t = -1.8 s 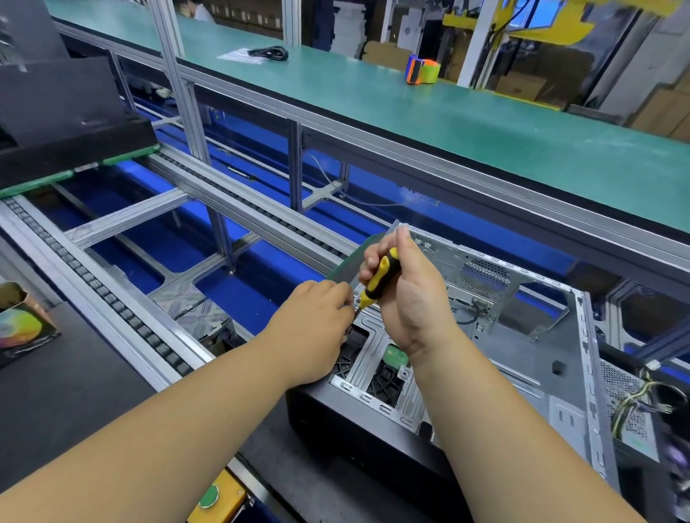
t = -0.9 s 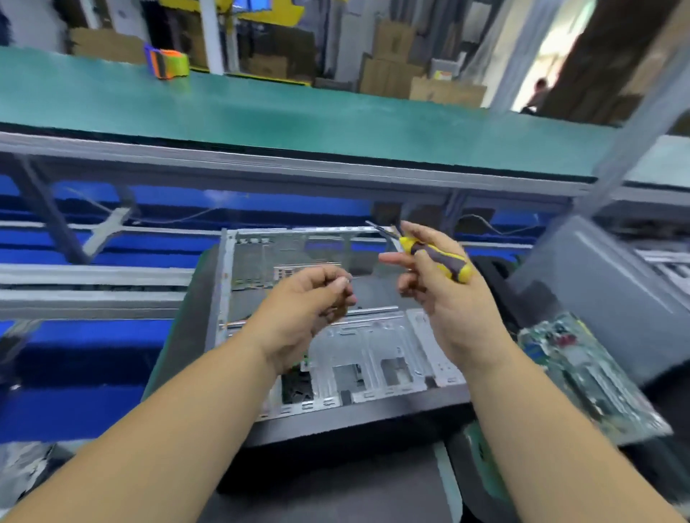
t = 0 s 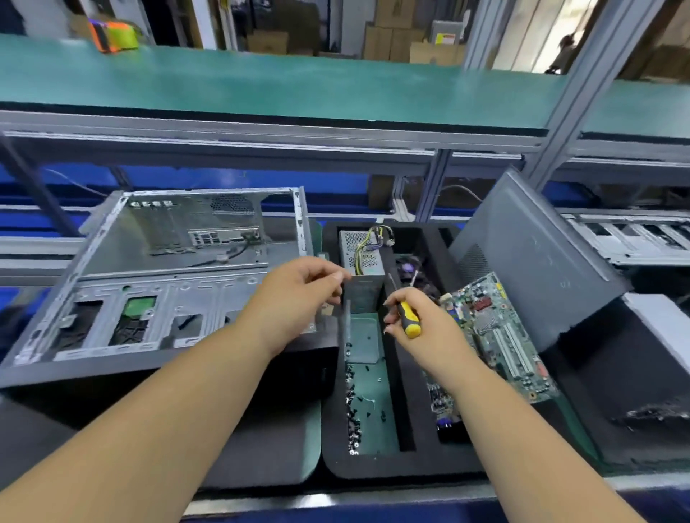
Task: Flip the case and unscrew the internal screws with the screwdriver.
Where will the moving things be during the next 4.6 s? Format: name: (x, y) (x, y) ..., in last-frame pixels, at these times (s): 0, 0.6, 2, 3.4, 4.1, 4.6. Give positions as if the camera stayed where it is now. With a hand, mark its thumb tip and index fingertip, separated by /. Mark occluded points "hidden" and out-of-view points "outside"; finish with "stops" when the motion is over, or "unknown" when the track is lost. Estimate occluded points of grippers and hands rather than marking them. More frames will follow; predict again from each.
yellow and black screwdriver: (409, 311) (250, 230) (144, 252) (103, 189) (48, 240) (38, 239)
open metal computer case: (183, 291) (183, 291) (203, 280) (188, 279) stops
left hand: (336, 274)/(352, 277) (102, 256)/(116, 247) (95, 308)/(67, 254) (90, 275)/(97, 283) (84, 278)/(100, 246) (84, 273)/(83, 243)
right hand: (389, 328)/(385, 309) (235, 232)/(220, 219) (127, 274)/(133, 265) (86, 164)/(87, 190) (25, 234)/(44, 238) (14, 240)/(28, 242)

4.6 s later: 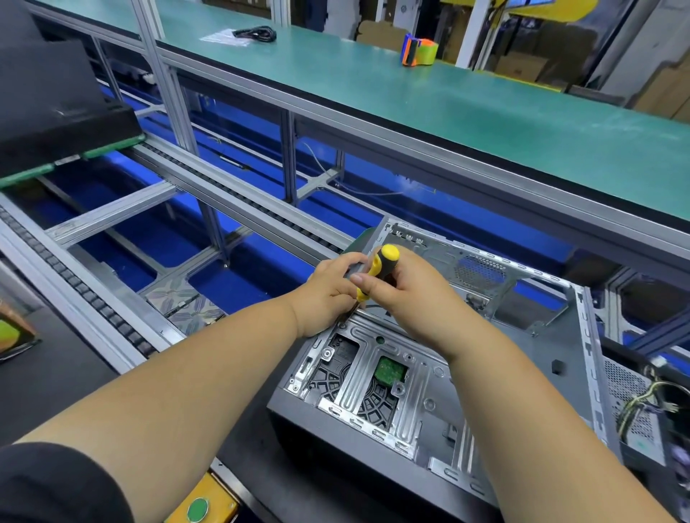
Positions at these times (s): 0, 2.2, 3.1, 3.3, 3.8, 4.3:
yellow and black screwdriver: (368, 283) (361, 272) (358, 274) (363, 281) (376, 267) (365, 275)
left hand: (354, 299)/(370, 274) (361, 291)/(366, 280) (346, 296)/(357, 285) (353, 300)/(356, 291) (358, 304)/(379, 298) (358, 298)/(361, 293)
right hand: (349, 274)/(361, 283) (378, 225)/(351, 269) (403, 212)/(343, 266) (369, 224)/(352, 262) (402, 207)/(373, 247) (386, 220)/(368, 258)

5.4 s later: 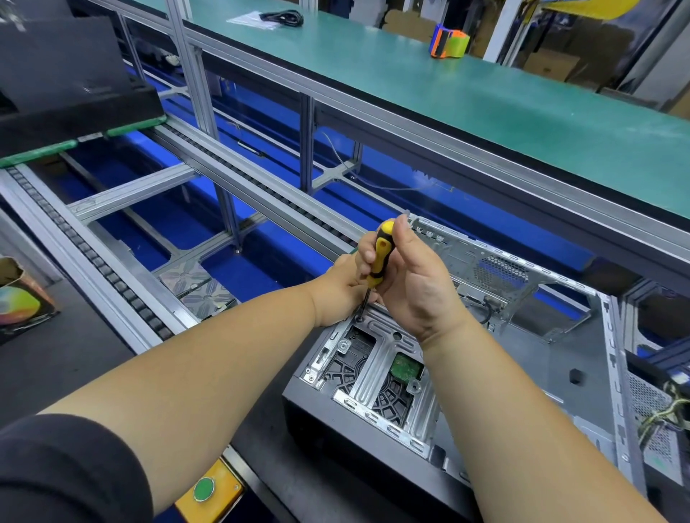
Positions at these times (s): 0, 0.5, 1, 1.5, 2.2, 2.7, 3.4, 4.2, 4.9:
left hand: (360, 285)/(370, 287) (367, 288)/(373, 286) (364, 289)/(379, 295) (374, 290)/(369, 293) (374, 287)/(379, 283) (372, 289)/(380, 290) (373, 285)/(377, 284) (374, 285)/(383, 282) (368, 286)/(375, 282)
right hand: (394, 215)/(373, 243) (405, 201)/(363, 249) (393, 212)/(370, 238) (430, 195)/(370, 239) (409, 203)/(364, 250) (400, 205)/(394, 234) (429, 200)/(370, 238) (424, 205)/(366, 243) (412, 205)/(369, 246)

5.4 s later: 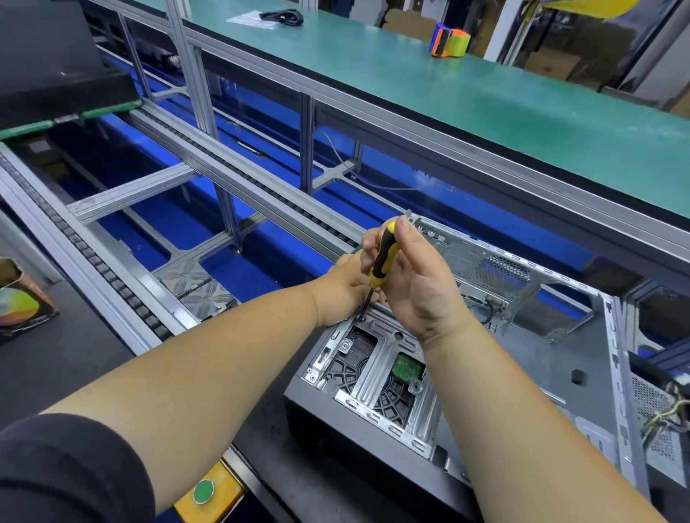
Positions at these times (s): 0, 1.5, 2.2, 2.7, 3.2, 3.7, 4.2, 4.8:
yellow and black screwdriver: (378, 272) (378, 270) (380, 274) (390, 273) (397, 264) (381, 311) (386, 308) (605, 370)
left hand: (373, 286)/(382, 287) (370, 289)/(372, 288) (370, 286)/(376, 286) (369, 285)/(383, 280) (387, 289)/(394, 277) (378, 291)/(396, 255) (376, 289)/(399, 262) (444, 298)/(455, 289)
right hand: (392, 221)/(378, 241) (397, 216)/(377, 240) (402, 215)/(381, 241) (419, 207)/(379, 254) (359, 291)/(375, 281) (356, 321)/(366, 313) (371, 311)/(368, 305) (568, 360)/(569, 362)

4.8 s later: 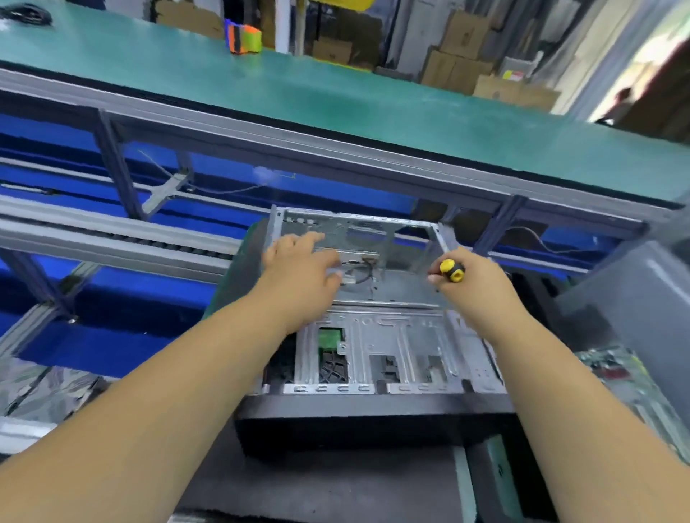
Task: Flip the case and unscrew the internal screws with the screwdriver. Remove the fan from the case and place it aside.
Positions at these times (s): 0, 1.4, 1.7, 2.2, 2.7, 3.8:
yellow and black screwdriver: (453, 271) (605, 367) (567, 396) (550, 419) stops
left hand: (337, 268)/(342, 258) (584, 367)/(581, 358) (581, 365)/(583, 355) (586, 365)/(589, 354) (556, 350)/(560, 339) (318, 289)/(321, 280)
right hand: (432, 276)/(433, 277) (599, 363)/(604, 368) (569, 403)/(583, 402) (541, 426)/(560, 416) (569, 357)/(575, 364) (323, 366)/(316, 287)

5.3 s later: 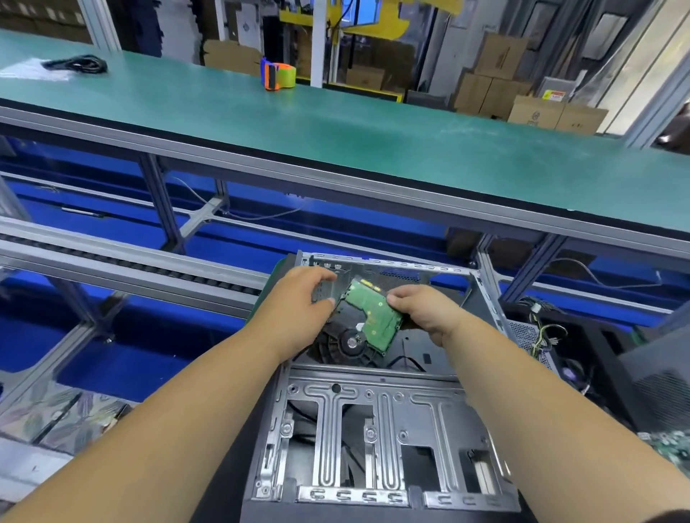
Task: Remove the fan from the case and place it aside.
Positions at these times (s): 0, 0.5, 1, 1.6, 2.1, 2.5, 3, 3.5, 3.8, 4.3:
open metal computer case: (386, 383) (386, 383) (386, 383) (386, 383) (386, 383) (386, 383) (386, 383) (404, 392) (399, 385) (398, 256)
hard drive with green circuit board: (359, 321) (469, 298) (652, 385) (663, 415) (563, 450) (564, 455) (566, 461) stops
left hand: (332, 295)/(337, 272) (429, 287)/(424, 298) (558, 349)/(557, 350) (572, 363)/(584, 360) (549, 369)/(557, 361) (518, 371)/(527, 363) (420, 345)/(428, 336) (320, 326)/(280, 327) (292, 345)/(285, 346) (288, 236)/(298, 218)
right hand: (388, 300)/(380, 304) (522, 308)/(515, 307) outside (682, 392)/outside (578, 430)/(594, 440) unknown

